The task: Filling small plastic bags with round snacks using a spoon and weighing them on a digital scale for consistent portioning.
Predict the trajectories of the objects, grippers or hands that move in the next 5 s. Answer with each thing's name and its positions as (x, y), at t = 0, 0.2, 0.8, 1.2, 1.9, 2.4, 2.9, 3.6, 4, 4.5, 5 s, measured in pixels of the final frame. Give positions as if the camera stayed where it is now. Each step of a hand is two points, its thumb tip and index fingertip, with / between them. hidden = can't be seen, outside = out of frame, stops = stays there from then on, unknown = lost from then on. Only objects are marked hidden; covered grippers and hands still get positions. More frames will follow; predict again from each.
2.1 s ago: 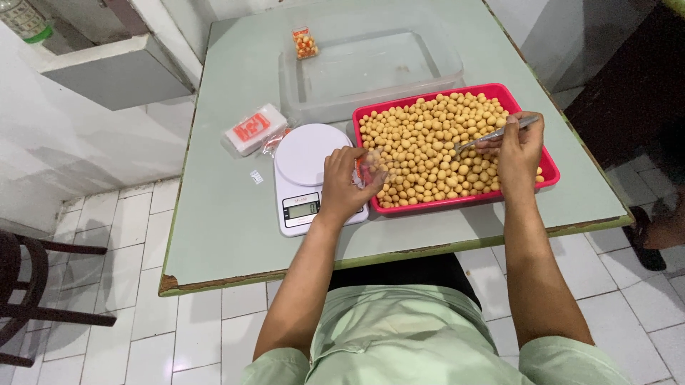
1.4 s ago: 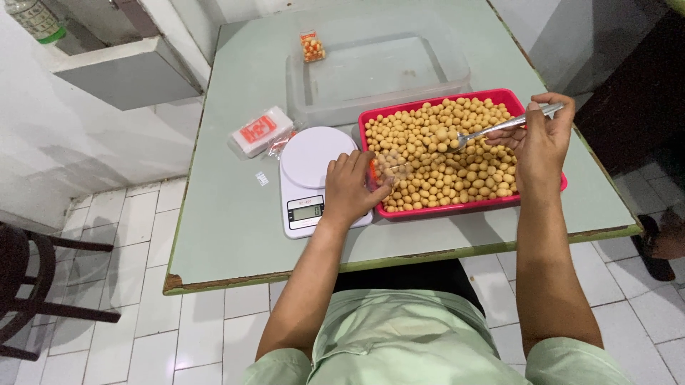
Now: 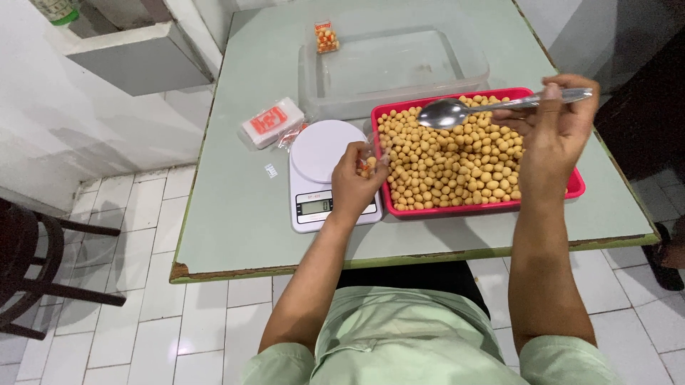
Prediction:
metal spoon: (498, 106) (514, 130) (492, 138) (478, 110) (424, 94) (489, 108) (477, 128) (464, 111) (424, 112) (437, 91) (464, 134)
small clear plastic bag with orange print: (369, 165) (373, 163) (380, 163) (385, 165) (377, 160) (379, 161) (378, 161) (382, 159) (378, 159) (371, 158) (367, 157)
left hand: (385, 163)/(370, 153) (389, 166)/(374, 155) (393, 173)/(378, 154) (398, 177)/(382, 151) (393, 170)/(374, 145) (396, 167)/(376, 148) (396, 169)/(376, 148) (395, 168)/(379, 149) (394, 172)/(374, 149) (389, 163)/(370, 149) (384, 160)/(366, 148)
right hand: (554, 86)/(553, 85) (557, 106)/(554, 109) (527, 122)/(527, 126) (530, 93)/(529, 91) (465, 105)/(458, 101) (531, 100)/(528, 102) (516, 116)/(516, 120) (509, 89)/(514, 89) (471, 90)/(473, 84) (498, 81)/(500, 77) (506, 121)/(517, 123)

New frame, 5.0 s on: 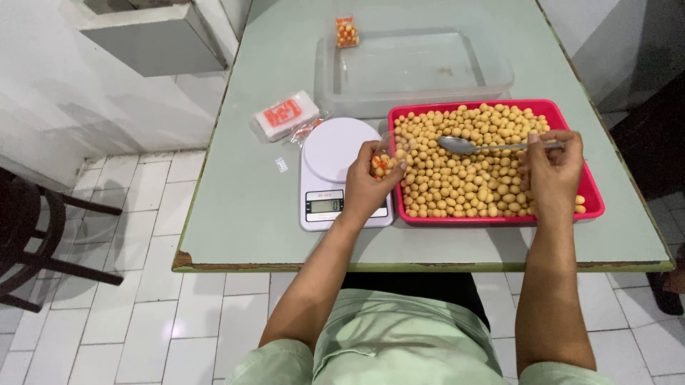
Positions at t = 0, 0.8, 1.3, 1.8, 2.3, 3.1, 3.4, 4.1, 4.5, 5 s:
metal spoon: (498, 148) (487, 159) stops
small clear plastic bag with orange print: (386, 160) (383, 164) (391, 153) (391, 146) (370, 153) (340, 152) (340, 153) (340, 153) (340, 153) (342, 145)
left hand: (404, 166)/(386, 152) (404, 169)/(378, 144) (404, 172)/(396, 150) (390, 157)/(384, 138) (267, 138)/(272, 137) (256, 145)/(263, 145) (255, 147)/(262, 147) (256, 147)/(263, 147) (257, 146)/(264, 146) (280, 143)/(282, 140)
right hand: (535, 135)/(545, 138) (400, 152)/(401, 149) (410, 125)/(409, 125) (408, 123)/(405, 121) (376, 128)/(372, 124) (358, 131)/(362, 127) (360, 131)/(366, 129) (362, 132)/(366, 130) (362, 132)/(367, 130) (355, 125)/(354, 119)

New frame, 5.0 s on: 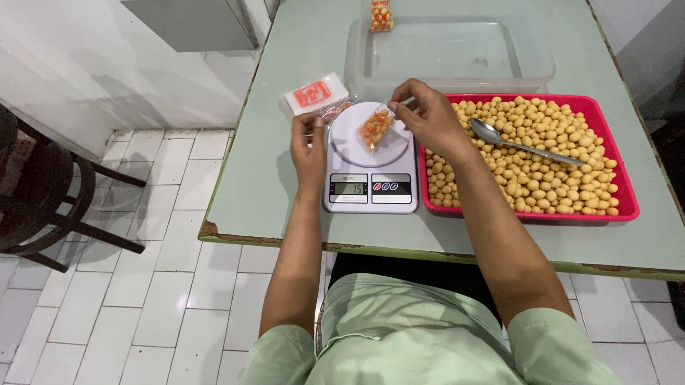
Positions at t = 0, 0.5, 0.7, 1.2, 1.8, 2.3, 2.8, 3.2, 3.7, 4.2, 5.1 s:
small clear plastic bag with orange print: (378, 125) (372, 148) (370, 142) (390, 71) (379, 14) (378, 17) stops
small clear plastic bag with orange print: hidden hidden hidden hidden hidden hidden hidden hidden (332, 107) (332, 107) (316, 89)
left hand: (317, 120)/(318, 117) (386, 174)/(390, 144) (384, 161)/(381, 137) (366, 130)/(349, 106) (343, 126)/(342, 116) (341, 127)/(343, 118) (344, 129)/(343, 117) (344, 130)/(343, 120) (344, 130)/(343, 122) (343, 128)/(342, 122) (343, 128)/(301, 103)
right hand: (393, 106)/(393, 100) (387, 119)/(380, 114) (393, 120)/(396, 66) (396, 42)/(393, 40) outside outside (383, 13)/outside (357, 10)/(373, 17) (338, 70)/(338, 69) (335, 78)/(337, 77) (338, 64)/(332, 67)

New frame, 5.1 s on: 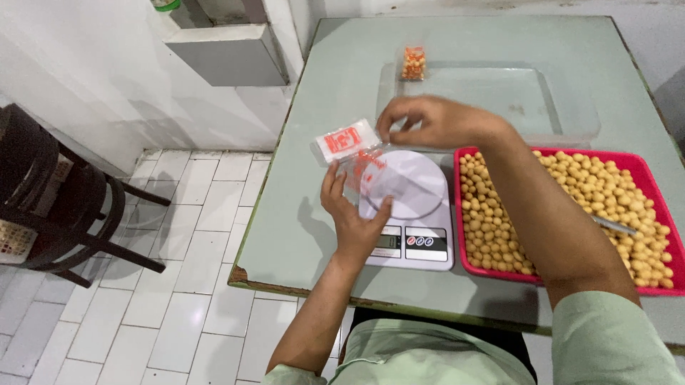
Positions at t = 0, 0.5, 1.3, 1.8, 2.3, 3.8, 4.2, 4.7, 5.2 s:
small clear plastic bag with orange print: (367, 164) (458, 217) (503, 234) (507, 233) (504, 238) (500, 247) (509, 253) (510, 252) (514, 242)
left hand: (390, 197)/(349, 172) (461, 233)/(459, 194) (504, 237)/(498, 192) (490, 237)/(501, 198) (504, 245)/(502, 205) (517, 253)/(505, 220) (520, 261)/(510, 226) (521, 262)/(510, 224) (523, 256)/(512, 226)
right hand: (390, 138)/(383, 139) (478, 213)/(475, 205) (515, 235)/(509, 225) (529, 217)/(509, 208) (518, 229)/(488, 221) (567, 267)/(557, 244) (533, 262)/(524, 252) (542, 266)/(533, 249) (537, 236)/(532, 237)

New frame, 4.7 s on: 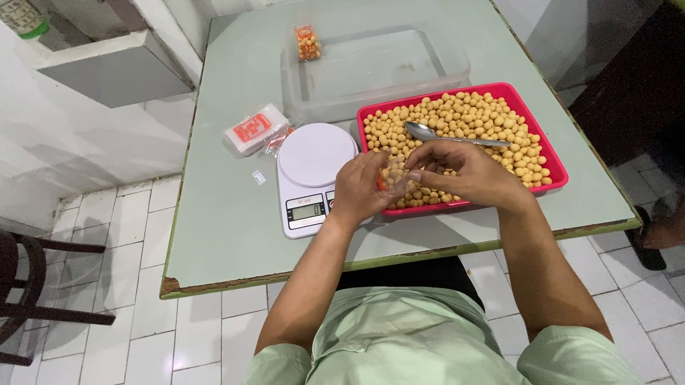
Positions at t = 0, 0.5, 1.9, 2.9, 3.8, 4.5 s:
right hand: (410, 177)/(403, 166) (413, 158)/(411, 161) (417, 170)/(397, 152) (412, 172)/(398, 148) (431, 165)/(419, 157) (417, 168)/(401, 151)

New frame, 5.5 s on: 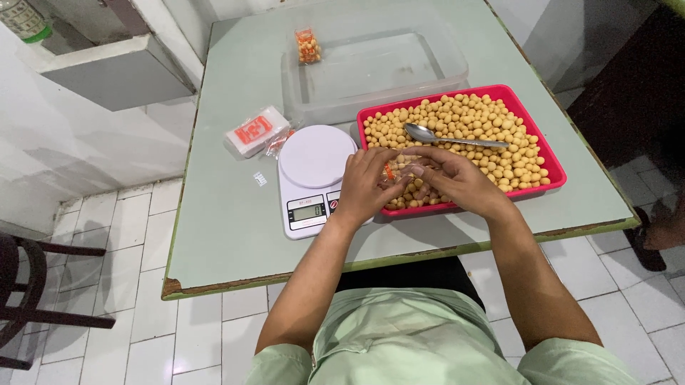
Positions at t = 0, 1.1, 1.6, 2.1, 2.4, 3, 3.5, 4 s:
metal spoon: (455, 140) (455, 140) (456, 139) (482, 110) (541, 100) (485, 123) (487, 114) (457, 124)
right hand: (414, 171)/(403, 150) (456, 143)/(455, 128) (479, 144)/(484, 139) (505, 94)/(507, 97) (577, 76)/(575, 83) (508, 106)/(507, 108) (519, 93)/(516, 96) (484, 98)/(484, 99)

